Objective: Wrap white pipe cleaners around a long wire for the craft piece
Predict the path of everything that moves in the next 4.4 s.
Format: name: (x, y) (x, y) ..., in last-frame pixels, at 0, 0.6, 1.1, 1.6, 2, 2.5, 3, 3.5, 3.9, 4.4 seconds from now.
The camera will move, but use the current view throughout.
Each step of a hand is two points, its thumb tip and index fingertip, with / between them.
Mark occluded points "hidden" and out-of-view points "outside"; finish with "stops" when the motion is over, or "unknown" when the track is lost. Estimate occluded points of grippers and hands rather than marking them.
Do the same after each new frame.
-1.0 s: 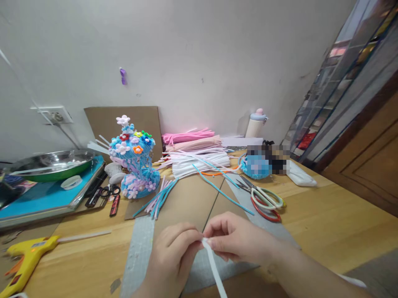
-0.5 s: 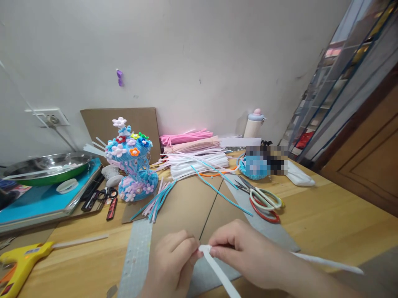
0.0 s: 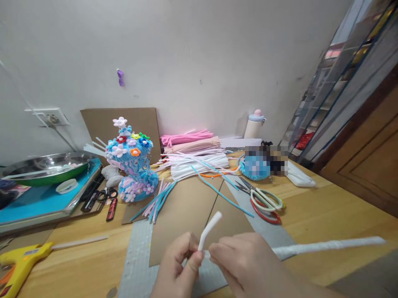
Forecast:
long wire wrapped in white pipe cleaner: (295, 249) (392, 229) (253, 180) (210, 191) (138, 171) (106, 225) (111, 221) (123, 220) (134, 223) (147, 223)
scissors with pale green handles: (261, 197) (261, 197) (261, 197) (261, 197) (261, 197) (257, 194) (273, 200) (237, 263) (224, 276) (225, 283)
left hand: (201, 246)/(196, 264) (198, 234)/(201, 230) (206, 238)/(208, 235) (239, 244)/(231, 240) (179, 227)/(179, 220) (154, 230)/(150, 226) (163, 225)/(153, 223) (165, 229)/(156, 225) (160, 227)/(153, 224) (170, 230)/(162, 228)
right hand: (221, 259)/(220, 268) (268, 212)/(255, 211) (267, 223)/(250, 236) (234, 285)/outside (258, 197)/(253, 192) (259, 200)/(263, 196) (268, 212)/(260, 208) outside/(244, 278) outside/(237, 289) outside/(230, 292)

